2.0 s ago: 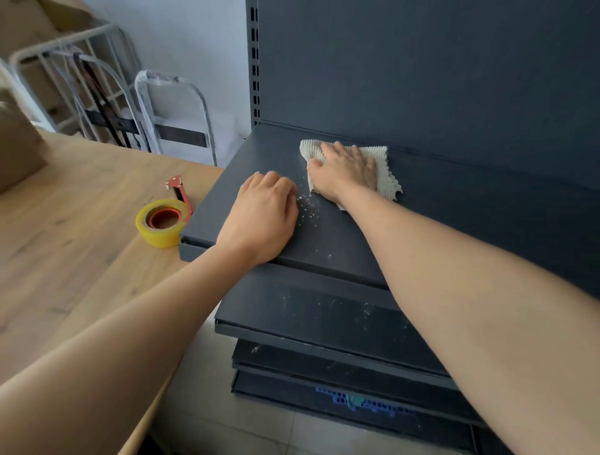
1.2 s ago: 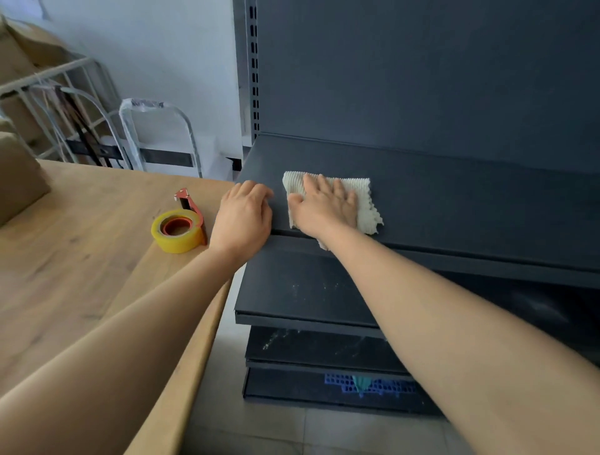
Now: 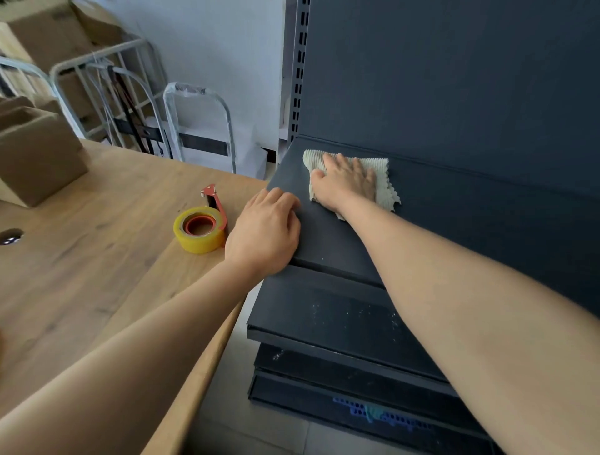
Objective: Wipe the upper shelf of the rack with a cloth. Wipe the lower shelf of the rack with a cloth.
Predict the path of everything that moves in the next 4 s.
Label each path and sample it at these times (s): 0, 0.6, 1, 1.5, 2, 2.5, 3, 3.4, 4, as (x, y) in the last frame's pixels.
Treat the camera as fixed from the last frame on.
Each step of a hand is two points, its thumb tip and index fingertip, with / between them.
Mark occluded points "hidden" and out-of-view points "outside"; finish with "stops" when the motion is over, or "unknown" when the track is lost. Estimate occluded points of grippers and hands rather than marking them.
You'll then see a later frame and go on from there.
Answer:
off-white ribbed cleaning cloth: (350, 182) (341, 214) (295, 211) (360, 245) (395, 277) (440, 287) (363, 366) (291, 308) (324, 330)
left hand: (289, 209)/(295, 207) (265, 216)/(276, 208) (217, 228)/(231, 219) (276, 258)/(291, 246) (398, 275)/(388, 256) (462, 312)/(460, 285) (348, 384)/(364, 357) (293, 324)/(295, 302) (350, 336)/(350, 314)
right hand: (323, 170)/(328, 152) (310, 201)/(318, 177) (261, 198)/(266, 176) (332, 225)/(334, 202) (483, 282)/(460, 294) (541, 360)/(525, 358) (431, 382)/(422, 364) (358, 346)/(361, 325) (364, 347)/(374, 325)

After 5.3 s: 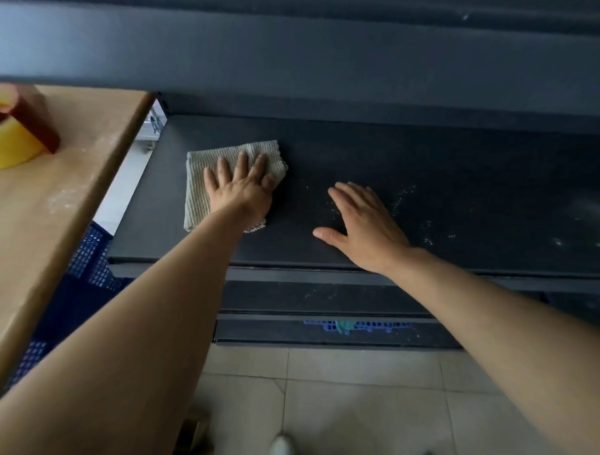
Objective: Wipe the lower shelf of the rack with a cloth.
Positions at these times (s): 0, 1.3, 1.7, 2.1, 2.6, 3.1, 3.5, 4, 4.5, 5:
off-white ribbed cleaning cloth: (232, 184) (398, 238) (401, 241) (315, 214) (427, 209) (491, 228) (455, 245) (503, 235) (481, 208) (590, 232)
left hand: (268, 175)/(261, 151) (441, 235)/(427, 201) (442, 238)/(430, 204) (353, 207)/(337, 179) (470, 208)/(458, 179) (539, 230)/(523, 199) (494, 238)/(473, 206) (549, 233)/(527, 199) (523, 206)/(503, 178) outside
right hand: (314, 228)/(330, 183) (464, 270)/(484, 211) (461, 270)/(481, 204) (455, 272)/(467, 206) (489, 259)/(507, 200) (563, 271)/(585, 211) (556, 275)/(569, 207) (557, 271)/(586, 203) outside outside

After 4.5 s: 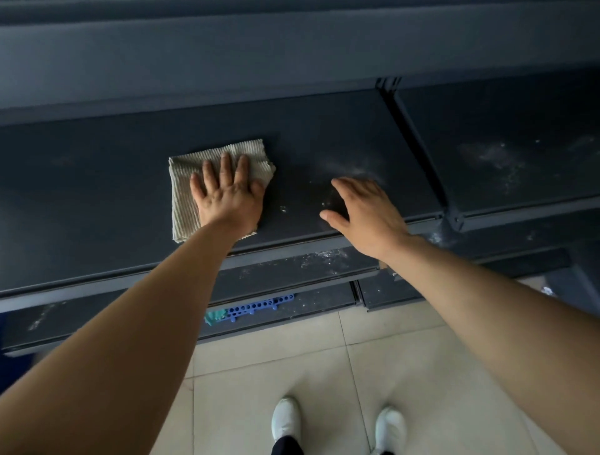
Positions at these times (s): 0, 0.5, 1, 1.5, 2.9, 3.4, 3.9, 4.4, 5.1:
off-white ribbed cleaning cloth: (219, 189) (324, 192) (283, 204) (367, 162) (415, 202) (466, 189) (524, 182) (472, 180) (544, 149)
left hand: (255, 179)/(241, 152) (363, 184)/(350, 156) (317, 189)/(300, 163) (407, 152)/(390, 131) (435, 194)/(428, 168) (503, 177)/(479, 153) (565, 172)/(537, 146) (506, 162)/(476, 143) (588, 147)/(568, 122)
right hand: (319, 209)/(333, 174) (376, 218)/(392, 163) (383, 217)/(391, 155) (424, 194)/(433, 148) (498, 210)/(510, 154) (533, 201)/(543, 146) (578, 193)/(579, 140) (573, 194)/(567, 139) outside

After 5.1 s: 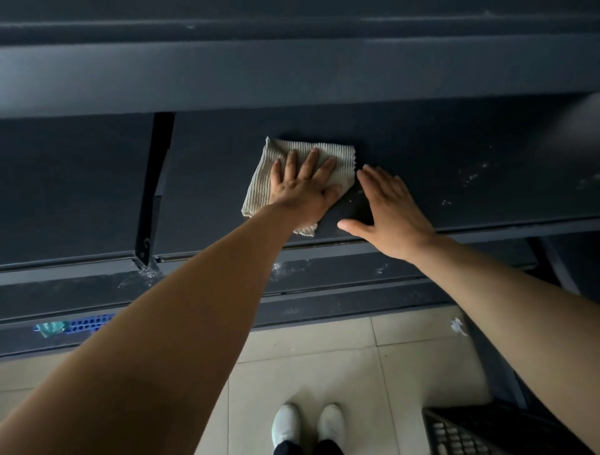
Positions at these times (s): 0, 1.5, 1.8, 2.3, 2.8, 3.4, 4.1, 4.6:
off-white ribbed cleaning cloth: (300, 183) (346, 194) (386, 176) (452, 186) (411, 191) (491, 183) (492, 158) (514, 188)
left hand: (339, 184)/(331, 154) (386, 182)/(359, 158) (431, 167)/(406, 140) (499, 185)/(481, 154) (455, 186)/(429, 157) (538, 181)/(513, 151) (539, 156)/(517, 129) (562, 189)/(543, 156)
right hand: (339, 219)/(360, 166) (450, 219)/(467, 158) (467, 213)/(486, 153) (497, 214)/(523, 152) (507, 214)/(532, 150) (541, 219)/(564, 149) (561, 213)/(585, 152) (572, 218)/(590, 156)

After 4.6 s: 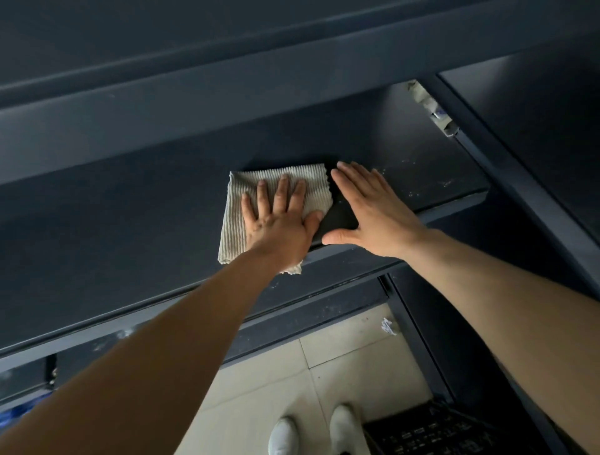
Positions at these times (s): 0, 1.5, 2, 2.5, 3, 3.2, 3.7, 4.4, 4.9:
off-white ribbed cleaning cloth: (274, 215) (383, 160) (417, 165) (379, 192) (347, 183) (359, 164) (408, 146) (406, 187) (347, 208)
left hand: (316, 207)/(298, 174) (429, 153)/(411, 123) (466, 169)/(458, 139) (419, 200)/(418, 167) (390, 178)/(374, 147) (403, 159)/(386, 130) (460, 147)/(456, 121) (339, 195)/(335, 171) (286, 206)/(282, 193)
right hand: (320, 239)/(335, 166) (431, 200)/(460, 134) (449, 208)/(492, 134) (434, 217)/(470, 138) (411, 204)/(439, 140) (410, 202)/(436, 130) (436, 198)/(474, 114) (375, 204)/(388, 155) (313, 213)/(313, 183)

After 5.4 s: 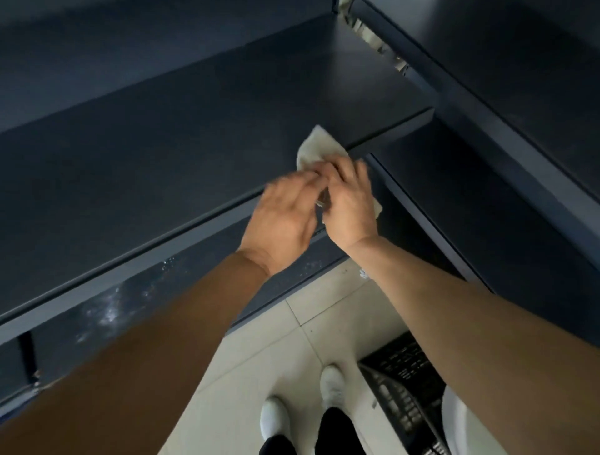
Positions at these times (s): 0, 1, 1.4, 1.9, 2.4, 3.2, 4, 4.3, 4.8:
off-white ribbed cleaning cloth: (334, 172) (290, 227) (301, 217) (318, 202) (335, 179) (343, 196) (252, 234) (264, 232) (208, 261)
left hand: (308, 204)/(318, 175) (257, 234)/(253, 219) (269, 232)/(268, 220) (284, 220)/(281, 209) (300, 208)/(294, 199) (289, 219)/(288, 210) (197, 263)/(194, 254) (197, 263)/(195, 254) (162, 287)/(159, 276)
right hand: (326, 206)/(317, 170) (267, 231)/(267, 216) (279, 219)/(281, 203) (297, 202)/(301, 185) (317, 179)/(322, 166) (322, 196)/(329, 183) (231, 242)/(233, 219) (242, 238)/(245, 216) (182, 276)/(181, 251)

